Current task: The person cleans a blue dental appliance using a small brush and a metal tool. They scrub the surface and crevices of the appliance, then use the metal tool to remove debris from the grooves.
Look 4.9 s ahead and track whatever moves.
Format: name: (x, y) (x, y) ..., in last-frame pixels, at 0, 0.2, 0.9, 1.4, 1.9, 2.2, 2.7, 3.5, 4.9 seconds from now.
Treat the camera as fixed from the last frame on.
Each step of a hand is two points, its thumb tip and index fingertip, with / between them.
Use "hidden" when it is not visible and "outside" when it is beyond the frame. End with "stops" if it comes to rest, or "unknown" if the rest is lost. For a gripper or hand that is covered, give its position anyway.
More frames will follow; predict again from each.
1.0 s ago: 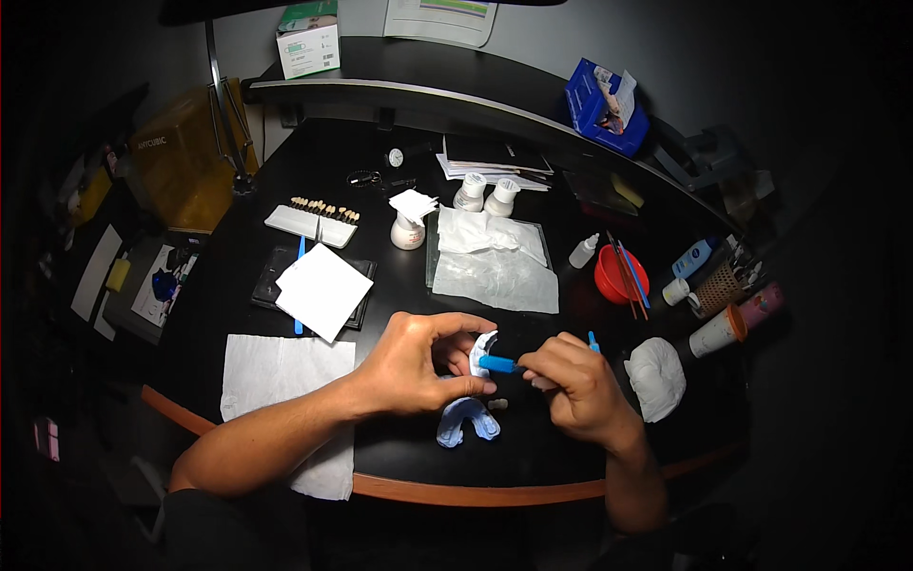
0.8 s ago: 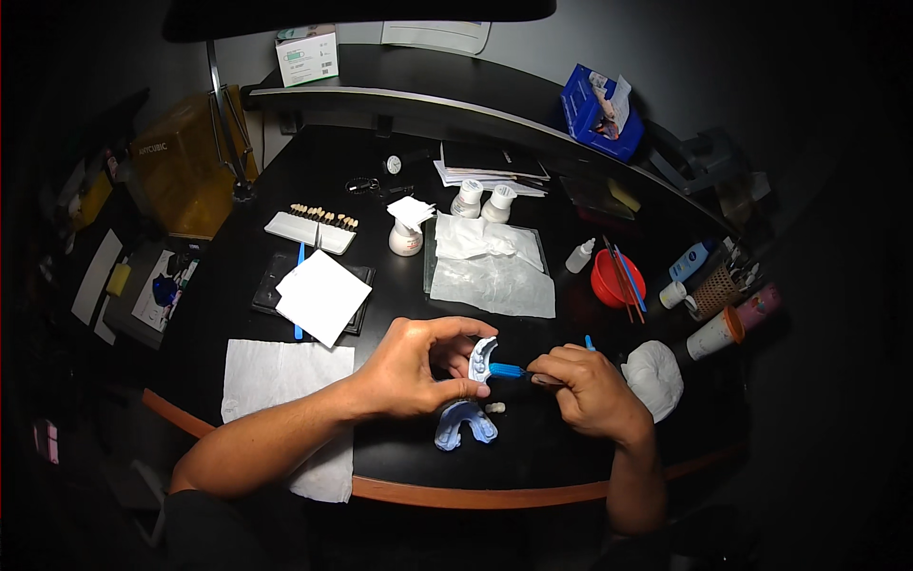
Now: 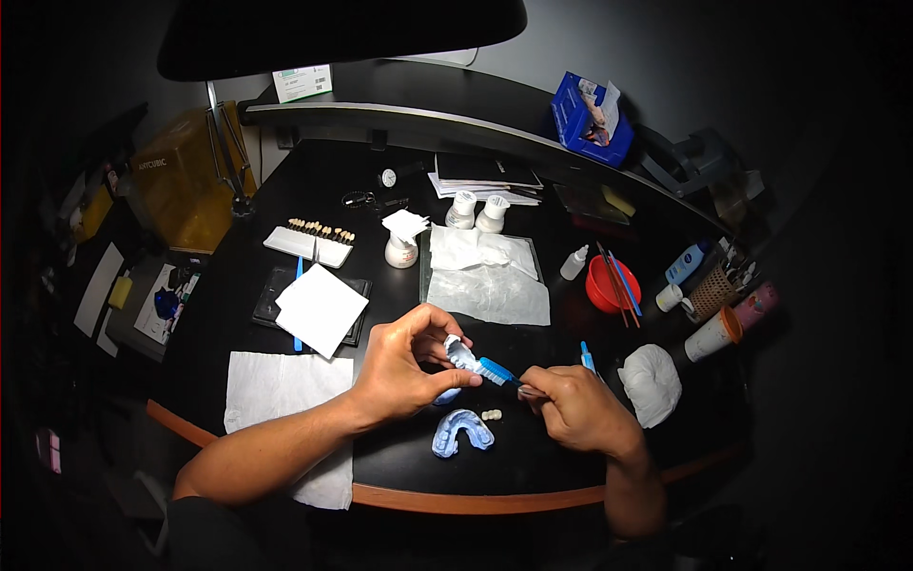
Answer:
pale blue dental cast: (462, 357) (468, 368) (460, 360) (474, 375) (472, 355) (478, 370) (485, 377) (483, 378) (485, 368)
metal scalpel: hidden hidden (539, 386) (590, 377) (568, 356) (546, 374) (546, 382) (544, 388) (563, 379)
left hand: (476, 384)/(461, 334) (480, 391)/(466, 337) (457, 378)/(457, 352) (474, 399)/(483, 364) (475, 380)/(475, 341) (482, 395)/(485, 357) (486, 403)/(495, 367) (482, 400)/(496, 366) (488, 391)/(498, 358)
right hand: (541, 397)/(526, 394) (536, 393)/(519, 388) (535, 392)/(540, 386) (560, 352)/(546, 366) (566, 346)/(540, 345) (513, 374)/(522, 363) (506, 385)/(518, 372) (505, 389)/(515, 377) (536, 378)/(535, 345)

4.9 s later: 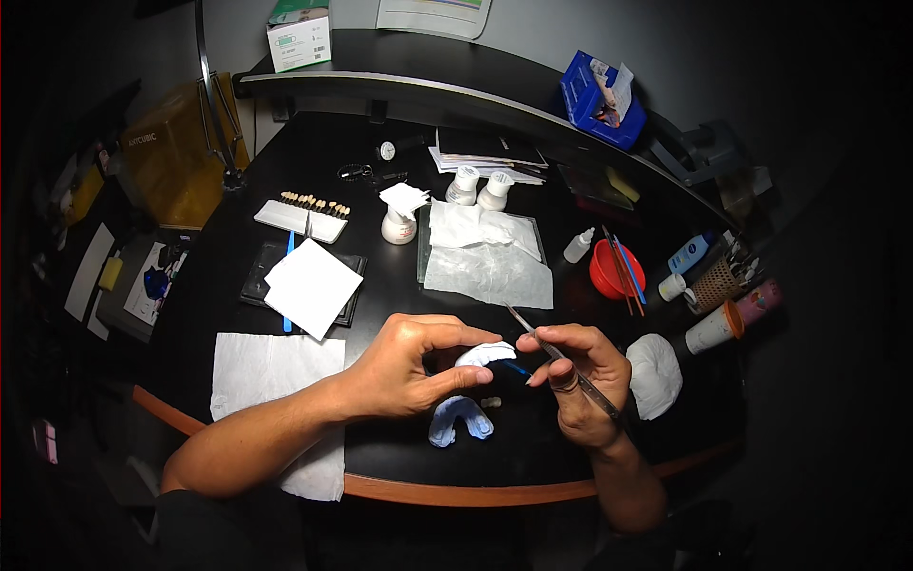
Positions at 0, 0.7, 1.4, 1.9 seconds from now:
metal scalpel: (569, 368) (578, 363) (588, 380) (585, 379)
right hand: (541, 367)/(540, 332) (542, 370)/(544, 350) (544, 374)/(562, 365) (549, 374)/(566, 366)

